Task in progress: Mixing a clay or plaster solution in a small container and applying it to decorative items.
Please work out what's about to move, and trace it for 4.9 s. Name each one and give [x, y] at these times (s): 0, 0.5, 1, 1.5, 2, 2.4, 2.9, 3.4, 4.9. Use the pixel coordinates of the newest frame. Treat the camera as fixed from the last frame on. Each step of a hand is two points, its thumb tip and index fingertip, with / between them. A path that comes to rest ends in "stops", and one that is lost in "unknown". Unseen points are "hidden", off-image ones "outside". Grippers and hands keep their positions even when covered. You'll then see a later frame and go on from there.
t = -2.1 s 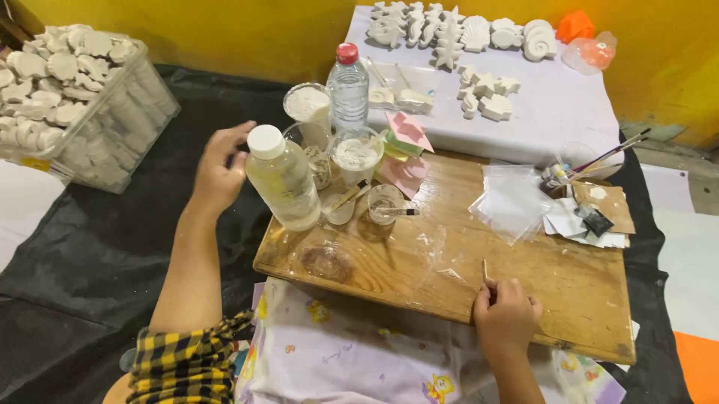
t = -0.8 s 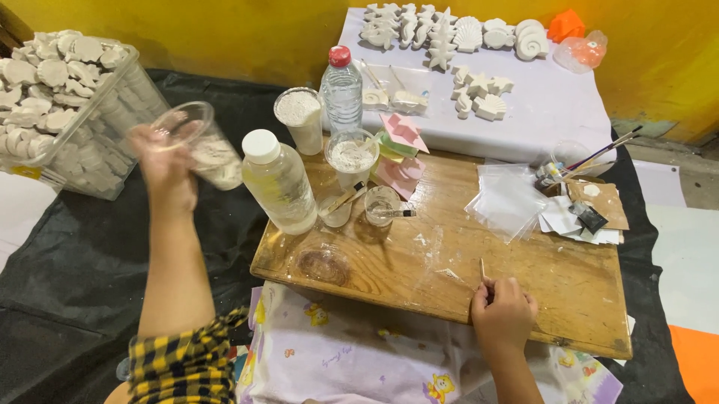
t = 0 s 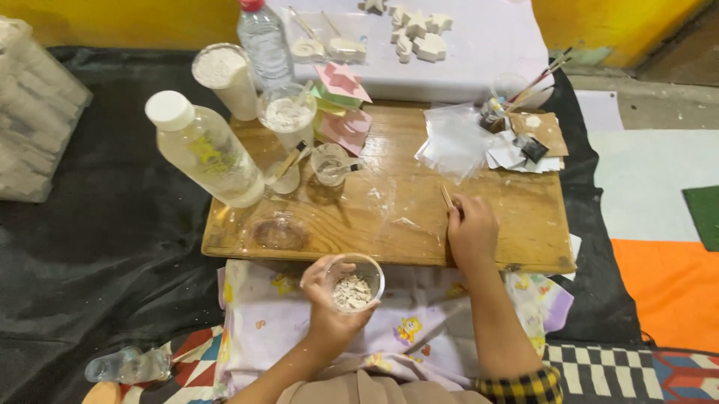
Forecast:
clear plastic cup of plaster crumbs: [354, 285] [378, 293] [377, 292] [375, 287] [374, 286] [377, 286] [376, 288] [375, 290] [137, 125]
wooden popsicle stick: [447, 199] [397, 229] [449, 234] [391, 230] [373, 254] [404, 219] [389, 211] [392, 251] [524, 212]
left hand: [378, 304]/[327, 265] [399, 306]/[361, 281] [393, 306]/[361, 284] [391, 297]/[357, 280] [388, 301]/[356, 281] [391, 298]/[358, 280] [390, 300]/[354, 278] [392, 300]/[355, 279] [146, 136]/[96, 103]
right hand: [455, 211]/[452, 200] [422, 233]/[408, 240] [447, 249]/[451, 246] [404, 241]/[401, 239] [390, 254]/[395, 266] [422, 229]/[422, 236] [407, 216]/[406, 227] [411, 255]/[407, 264] [538, 220]/[535, 219]

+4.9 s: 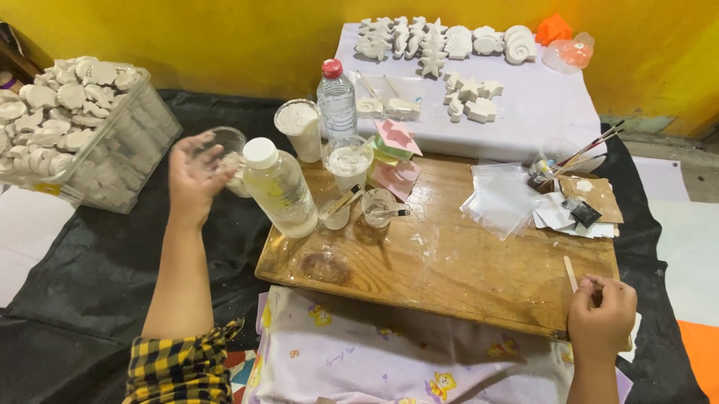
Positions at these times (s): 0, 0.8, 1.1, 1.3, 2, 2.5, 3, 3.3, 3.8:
clear plastic cup of plaster crumbs: [229, 160] [290, 154] [290, 152] [291, 153] [296, 155] [301, 159] stops
left hand: [232, 170]/[202, 141] [280, 169]/[279, 130] [286, 161]/[284, 133] [290, 158]/[288, 131] [276, 197]/[273, 177] [270, 167]/[265, 151] [270, 169]/[264, 158] [227, 200]/[220, 191] [396, 240]/[356, 212]

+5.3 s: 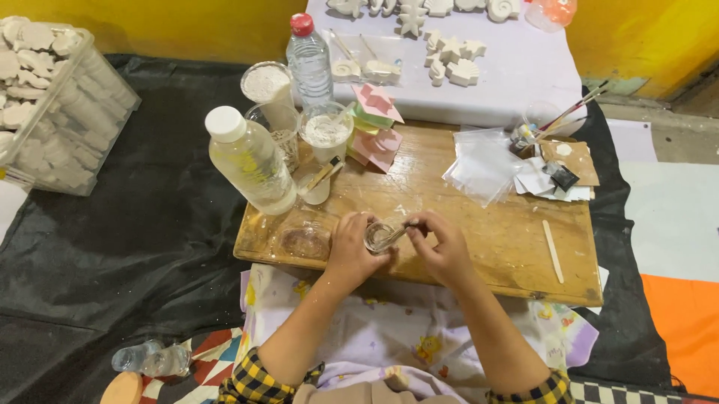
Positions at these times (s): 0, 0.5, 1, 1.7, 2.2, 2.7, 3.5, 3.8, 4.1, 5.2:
black-tipped stirring stick: [397, 233] [380, 200] stops
clear plastic spoon: [339, 119] [339, 119] [340, 118] [337, 121] [343, 123] [349, 122] [351, 121] [351, 115] [381, 148] [384, 220]
left hand: [390, 255]/[377, 224] [393, 254]/[376, 220] [395, 255]/[377, 221] [396, 255]/[377, 222] [396, 254]/[378, 218] [389, 253]/[377, 218] [383, 249]/[371, 216] stops
right hand: [407, 229]/[405, 225] [379, 132]/[383, 110] [340, 102]/[335, 102] [338, 110]/[342, 118] [365, 91]/[356, 102] [381, 95]/[368, 102] [388, 96]/[374, 103] [395, 93]/[383, 99] [428, 124]/[421, 131] [397, 211]/[389, 215]

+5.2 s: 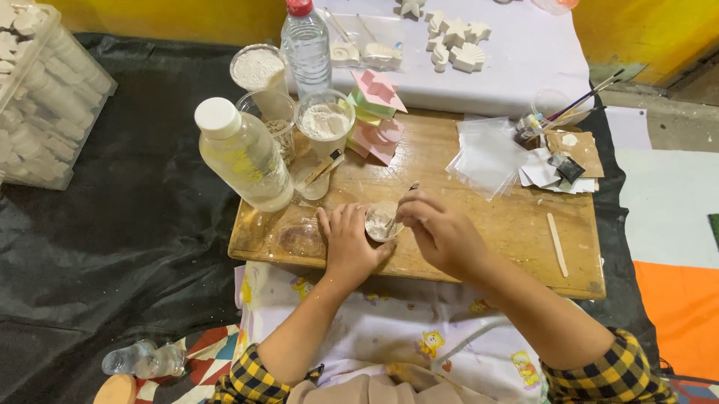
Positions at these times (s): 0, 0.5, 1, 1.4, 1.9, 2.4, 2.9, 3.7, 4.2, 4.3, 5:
clear plastic spoon: [388, 220] [347, 108] [338, 117] [343, 113] [353, 106] [372, 142] [398, 211] [359, 121] [338, 116] [340, 118] [358, 112]
left hand: [397, 243]/[372, 210] [393, 242]/[368, 209] [392, 245]/[367, 215] stops
right hand: [405, 214]/[396, 218] [380, 80]/[365, 91] [357, 90]/[350, 103] [386, 81]/[371, 88] [408, 83]/[395, 89] [428, 116]/[417, 123] [432, 186]/[422, 199] [399, 98]/[382, 110] [358, 93]/[350, 104] [366, 92]/[356, 102] [409, 94]/[395, 99]

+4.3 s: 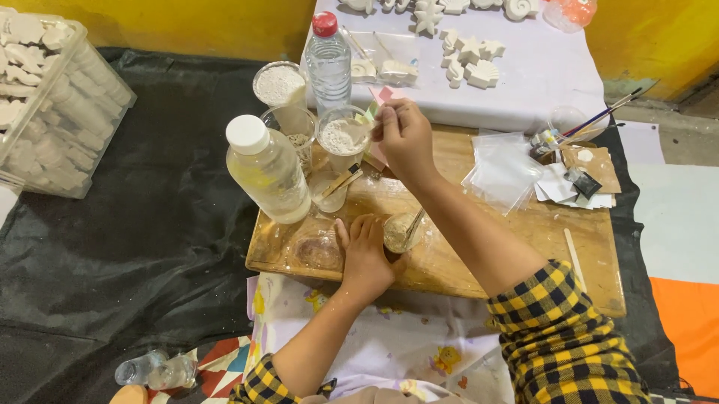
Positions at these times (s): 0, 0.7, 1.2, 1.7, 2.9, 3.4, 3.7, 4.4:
clear plastic spoon: [362, 131] [379, 125] [415, 212] [406, 229] [365, 123] stops
white bottle cap: [247, 134] [247, 134] [247, 134] [247, 134] [238, 130] [239, 139] [244, 136] [266, 87]
left hand: [402, 258]/[388, 227] [405, 258]/[388, 225] [405, 260]/[388, 220] [405, 259]/[386, 222] [308, 191]/[234, 162] [315, 181]/[232, 158] [314, 187]/[231, 162] [306, 183]/[231, 156]
right hand: [388, 107]/[378, 117] [430, 109]/[416, 114] [465, 185]/[453, 196] [427, 219]/[415, 220] [229, 155]/[240, 128] [246, 162]/[228, 135] [257, 154]/[216, 141] [277, 116]/[246, 78]

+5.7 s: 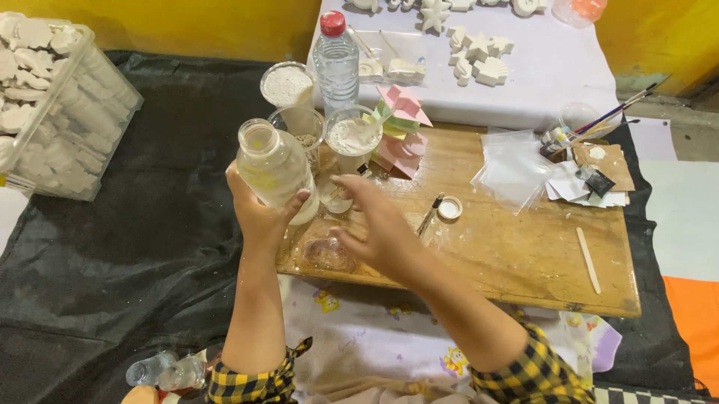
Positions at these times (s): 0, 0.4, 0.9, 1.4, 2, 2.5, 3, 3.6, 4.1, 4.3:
large clear bottle with yellow lettering: [275, 168] [271, 181] [267, 237] [349, 289] [380, 281] [385, 272] [389, 266] stops
left hand: [311, 188]/[246, 152] [308, 191]/[237, 159] [311, 242]/[233, 207] [383, 310]/[326, 255] [403, 299]/[359, 248] [406, 287]/[368, 239] [413, 281]/[378, 237] stops
right hand: [333, 229]/[331, 179] [294, 218]/[308, 162] [290, 266]/[306, 209] [342, 325]/[380, 267] [369, 323]/[399, 266] [373, 309]/[384, 261] stops

